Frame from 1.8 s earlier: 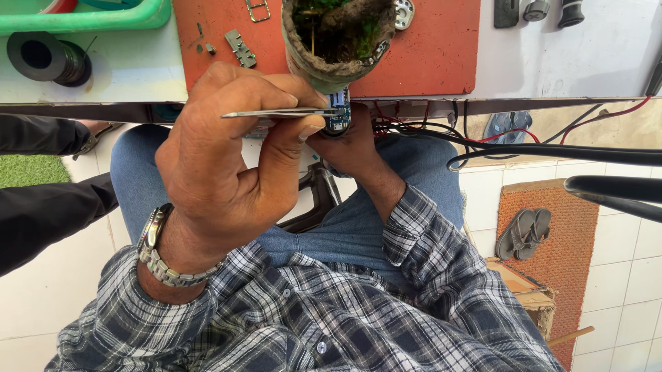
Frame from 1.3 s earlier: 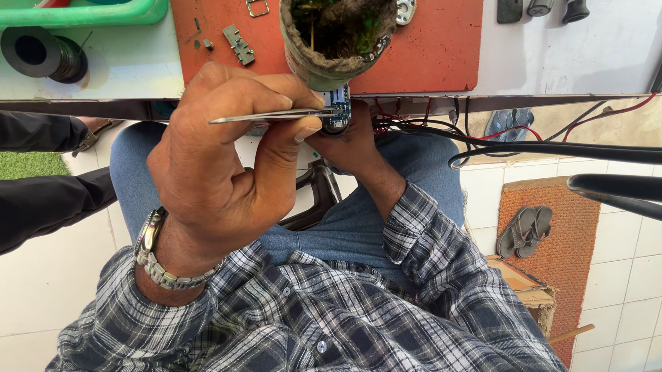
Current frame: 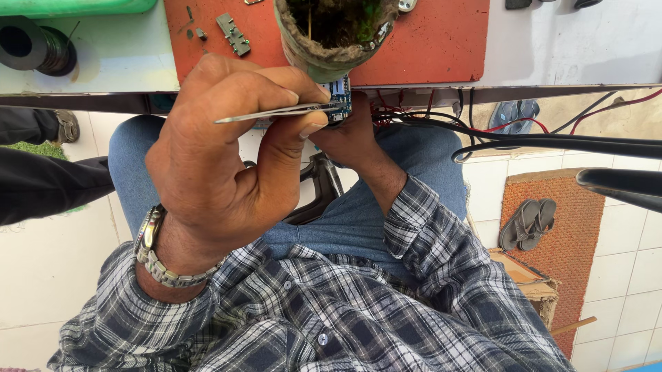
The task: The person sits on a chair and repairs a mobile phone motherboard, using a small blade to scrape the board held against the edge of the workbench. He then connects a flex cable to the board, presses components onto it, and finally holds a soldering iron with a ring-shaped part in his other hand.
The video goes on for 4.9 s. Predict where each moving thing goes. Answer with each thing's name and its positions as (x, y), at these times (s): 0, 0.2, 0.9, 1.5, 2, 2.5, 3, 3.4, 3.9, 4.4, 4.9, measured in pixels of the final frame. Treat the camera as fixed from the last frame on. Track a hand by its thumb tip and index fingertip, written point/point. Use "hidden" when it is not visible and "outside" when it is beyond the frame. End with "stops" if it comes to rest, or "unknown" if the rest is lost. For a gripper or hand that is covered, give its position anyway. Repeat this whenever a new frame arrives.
metal tweezers: (278, 113) (280, 112) (286, 114) (293, 121) (291, 121) (291, 121) stops
left hand: (321, 109)/(278, 93) (322, 104)/(280, 91) (327, 107)/(288, 94) (331, 109)/(298, 101) (327, 109)/(298, 99) (327, 109)/(298, 99) (334, 112)/(300, 100) (332, 113)/(298, 102) (329, 108)/(296, 100) (336, 108)/(298, 101) (337, 108)/(295, 96)

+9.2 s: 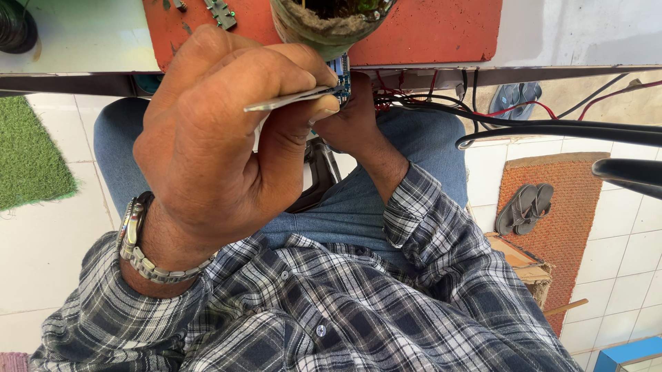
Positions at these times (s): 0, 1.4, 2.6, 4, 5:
metal tweezers: (292, 98) (295, 83) (297, 81) (302, 77) (316, 80)
left hand: (326, 90)/(300, 70) (317, 93)/(297, 71) (312, 86)/(298, 64) (307, 101)/(306, 65) (312, 113)/(315, 69)
right hand: (288, 104)/(296, 92) (298, 103)/(297, 85) (298, 100)/(297, 85) (300, 98)/(298, 79) (289, 102)/(299, 78)

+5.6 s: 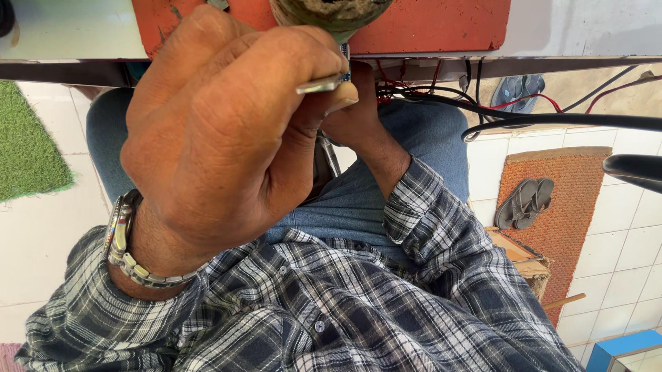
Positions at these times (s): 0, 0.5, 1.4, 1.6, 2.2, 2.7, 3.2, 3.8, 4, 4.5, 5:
metal tweezers: (321, 84) (326, 86) (320, 80) (320, 82) (321, 80) (324, 77) (326, 75) (322, 74) (323, 75) (333, 74) (339, 72)
right hand: (285, 93)/(298, 74) (284, 89)/(293, 75) (286, 89)/(298, 78) (291, 95)/(300, 76) (287, 92)/(297, 76) (288, 90)/(300, 78) (287, 92)/(297, 76) (287, 91)/(296, 75) (287, 94)/(297, 74) (288, 97)/(297, 77) (292, 98)/(303, 86)

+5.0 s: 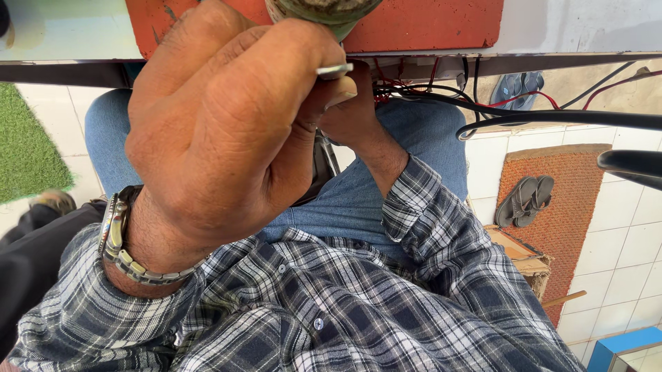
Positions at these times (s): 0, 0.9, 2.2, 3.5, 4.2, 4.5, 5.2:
metal tweezers: (334, 69) (115, 69) (113, 6) (125, 7) (115, 6) (87, 79) (221, 84)
hot air soldering gun: hidden (348, 90) (396, 98) (398, 96) (396, 96) (375, 101) (328, 96)
tiny metal component: hidden (281, 72) (246, 22) (249, 23) (246, 25) (295, 73) (345, 80)
left hand: (313, 95)/(308, 51) (158, 81)/(57, 55) (186, 18)/outside (195, 20)/outside (192, 13)/outside (201, 74)/(114, 39) (290, 85)/(272, 57)
right hand: (290, 97)/(301, 85) (295, 92)/(299, 77) (336, 96)/(346, 96) (335, 96)/(347, 92) (331, 96)/(343, 92) (324, 101)/(341, 91) (289, 98)/(296, 81)

